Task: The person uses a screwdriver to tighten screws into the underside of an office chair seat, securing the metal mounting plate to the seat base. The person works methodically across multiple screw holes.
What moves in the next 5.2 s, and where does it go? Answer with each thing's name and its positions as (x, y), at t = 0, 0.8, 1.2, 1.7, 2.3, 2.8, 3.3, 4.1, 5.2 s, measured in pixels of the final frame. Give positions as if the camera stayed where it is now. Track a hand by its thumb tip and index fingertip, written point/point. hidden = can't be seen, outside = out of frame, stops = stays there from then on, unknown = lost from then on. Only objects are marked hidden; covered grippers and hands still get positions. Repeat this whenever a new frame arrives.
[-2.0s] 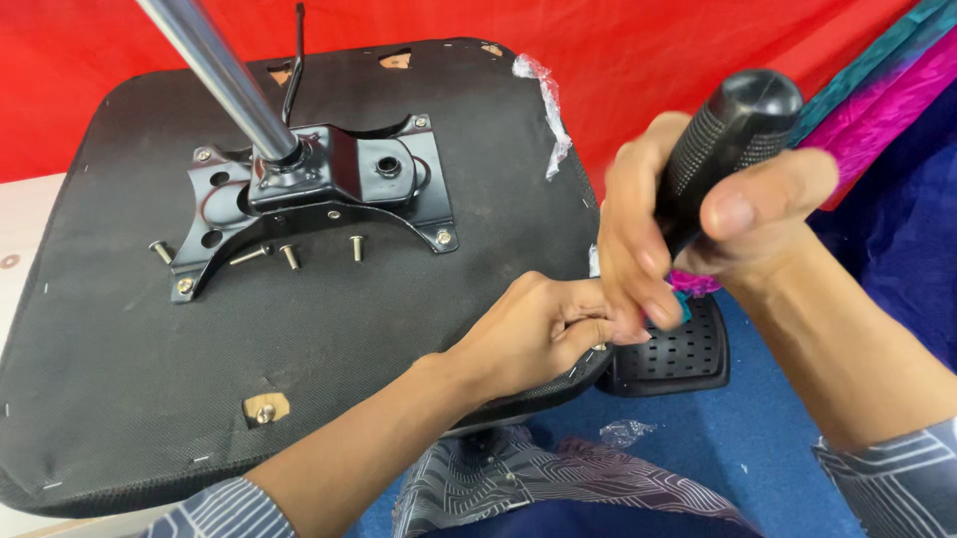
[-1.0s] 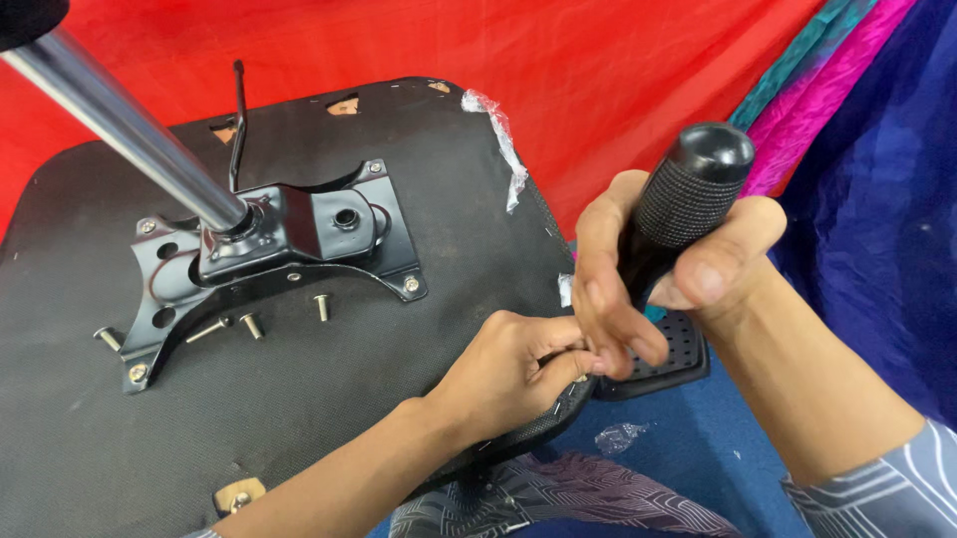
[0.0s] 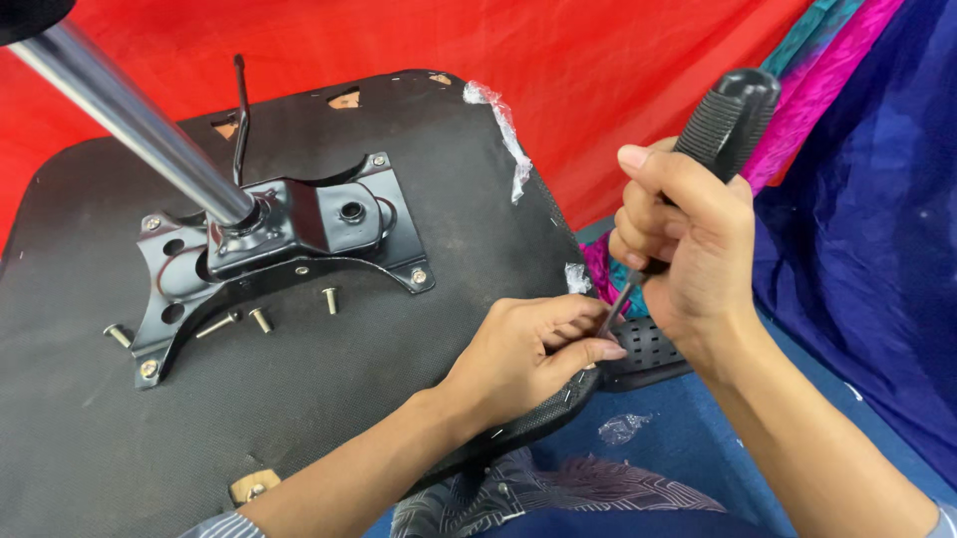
black-handled screwdriver: (692, 179) (656, 204) (718, 210) (710, 261) (706, 246) (720, 323) (690, 225) (689, 221) (617, 260)
left hand: (613, 351)/(618, 324) (608, 353)/(605, 343) (609, 345)/(623, 337) (606, 356)/(625, 356) (621, 384)/(627, 343) (606, 372)/(624, 360) (602, 354)/(635, 336) (620, 369)/(623, 365) (600, 364)/(604, 372)
right hand: (642, 153)/(681, 208) (698, 141)/(656, 231) (740, 221)/(687, 246) (782, 364)/(738, 309) (637, 277)/(665, 292) (777, 460)/(743, 401) (668, 206)/(695, 239) (748, 273)/(707, 272) (627, 313)/(599, 313)

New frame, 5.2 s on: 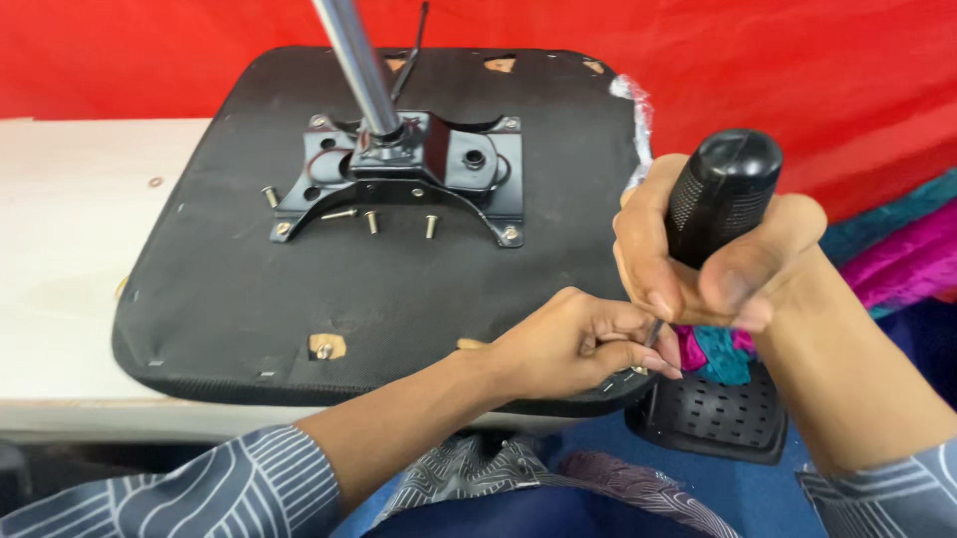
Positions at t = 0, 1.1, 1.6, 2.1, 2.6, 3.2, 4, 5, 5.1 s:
black-handled screwdriver: (700, 232) (714, 209) (774, 235) (799, 220) (767, 187) (767, 205) (639, 195) (47, 103) (40, 71)
silver screw: (271, 196) (271, 196) (271, 196) (271, 196) (271, 196) (271, 196) (271, 196) (271, 196) (249, 190)
silver screw: (639, 369) (635, 377) (645, 376) (643, 367) (641, 360) (631, 359) (643, 319) stops
left hand: (651, 360)/(652, 370) (650, 371)/(656, 353) (663, 371)/(682, 363) (671, 351)/(678, 310) (661, 344)/(670, 312) (654, 336)/(670, 325) (647, 315)/(649, 308) (163, 110)/(178, 116) (155, 95)/(172, 104)
right hand: (693, 280)/(666, 280) (643, 215)/(687, 255) (756, 287)/(770, 288) (724, 204)/(747, 248) (757, 183)/(790, 227) (767, 213)/(746, 220) (569, 190)/(595, 193) (251, 200)/(244, 188) (238, 196)/(233, 178)

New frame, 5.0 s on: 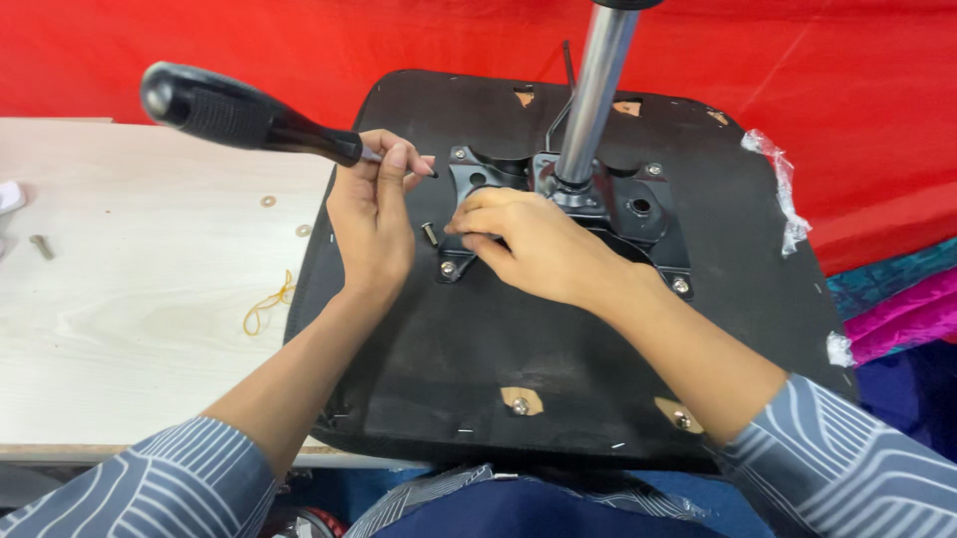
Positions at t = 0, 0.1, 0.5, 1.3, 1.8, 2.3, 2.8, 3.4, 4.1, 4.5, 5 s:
black-handled screwdriver: (292, 131) (283, 96) (329, 84) (442, 91) (446, 62) (449, 72) (455, 65) (468, 43) (595, 15) (564, 9) outside
silver screw: (431, 233) (427, 226) (418, 204) (546, 95) (526, 91) (522, 93) (517, 95) (505, 102) (527, 96) stops
left hand: (394, 148)/(404, 154) (382, 131)/(393, 139) (398, 116)/(408, 120) (461, 103)/(467, 108) (472, 104)/(475, 114) (474, 108)/(478, 115) (478, 105)/(483, 115) (488, 99)/(493, 112) (532, 107)/(526, 98) (532, 97)/(525, 98) (522, 94)/(524, 91)
right hand: (465, 245)/(454, 230) (432, 235)/(424, 215) (422, 212)/(414, 188) (543, 110)/(550, 90) (526, 94)/(535, 80) (527, 92)/(538, 83) (533, 92)/(526, 90) (514, 37)/(509, 35) (570, 9)/(589, 5) outside outside

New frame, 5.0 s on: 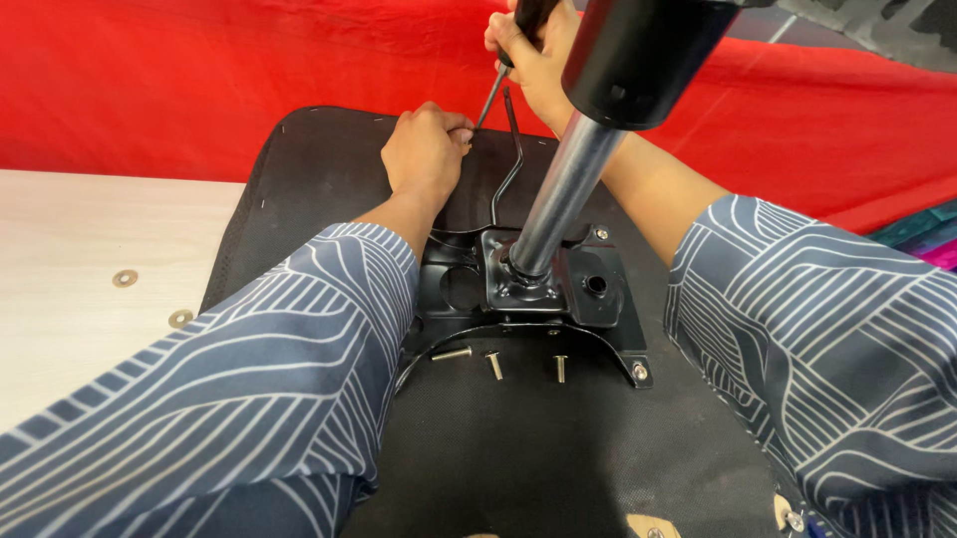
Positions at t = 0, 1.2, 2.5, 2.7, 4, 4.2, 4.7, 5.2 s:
black-handled screwdriver: (517, 37) (498, 28) (489, 71) (494, 34) (512, 30) (503, 28) (488, 19) (495, 34)
silver screw: (473, 133) (463, 133) (473, 140) (469, 136) hidden hidden hidden (470, 152)
left hand: (463, 133)/(465, 128) (473, 137)/(464, 130) (493, 177)/(479, 136) (486, 182)/(474, 132) (487, 140)/(478, 111) (496, 129)/(481, 109) (479, 114)/(487, 117) (489, 103)/(488, 102)
right hand: (495, 11)/(505, 18) (482, 37)/(494, 25) (461, 37)/(489, 21) (456, 50)/(490, 56) (469, 29)/(496, 34) (466, 33)/(492, 40) (468, 40)/(475, 23) (468, 42)/(496, 38)

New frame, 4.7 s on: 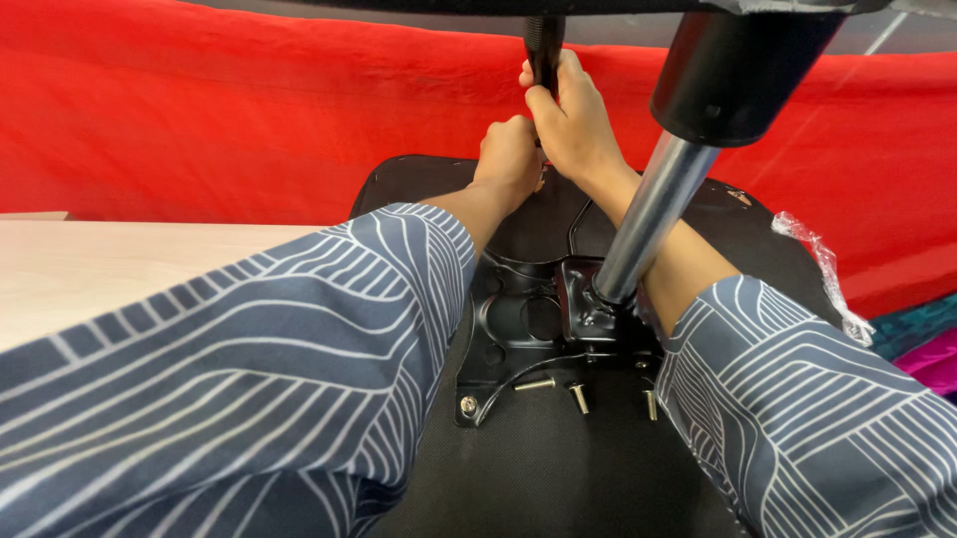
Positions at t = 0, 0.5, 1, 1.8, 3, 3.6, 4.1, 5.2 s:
black-handled screwdriver: (544, 67) (550, 78) (544, 75) (552, 84) (535, 46) (533, 57) (538, 67) (559, 70)
left hand: (537, 148)/(543, 151) (545, 138)/(544, 137) (552, 134)/(552, 136) (547, 149)/(552, 155) (564, 34)/(529, 11) (578, 50)/(521, 24) (549, 47)/(516, 24) (563, 36)/(555, 24)
right hand: (527, 87)/(532, 72) (527, 88)/(552, 81) (530, 93)/(548, 61) (551, 113)/(551, 67) (529, 99)/(552, 59) (541, 107)/(550, 88) (532, 109)/(543, 76) (544, 92)/(555, 62)

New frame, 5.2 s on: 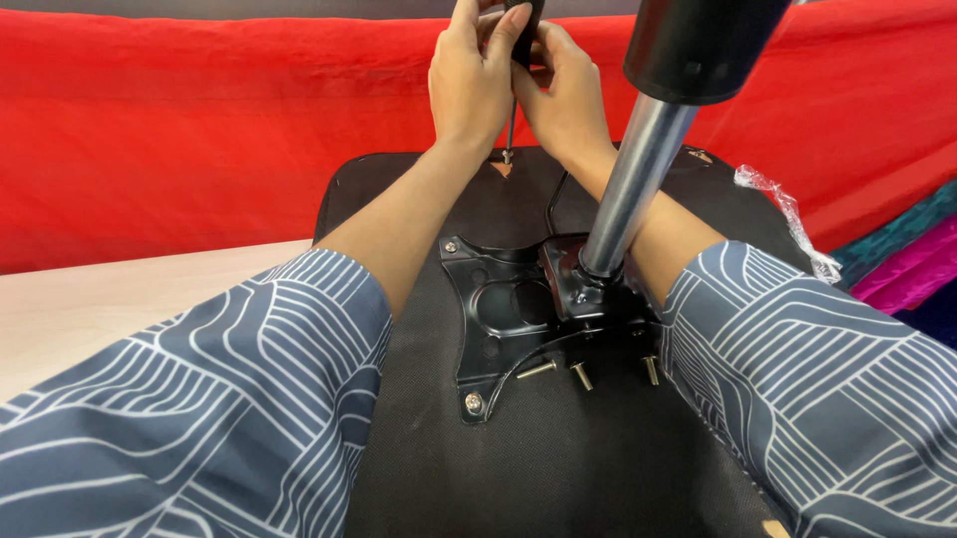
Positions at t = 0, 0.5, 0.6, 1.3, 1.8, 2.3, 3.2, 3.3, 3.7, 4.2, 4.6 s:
left hand: (524, 4)/outside (567, 9)/outside (553, 3)/outside (564, 26)/(518, 9) (551, 21)/(510, 27) (534, 36)/(527, 20) (568, 11)/outside outside (562, 7)/outside (584, 18)/outside (559, 9)/outside
right hand: (508, 67)/(516, 34) (511, 76)/(533, 42) (514, 76)/(530, 31) (505, 89)/(517, 60) (510, 85)/(508, 55) (509, 88)/(515, 57) (519, 88)/(532, 49) (520, 80)/(533, 33) (518, 88)/(539, 47) (516, 96)/(523, 59) (516, 91)/(515, 51)

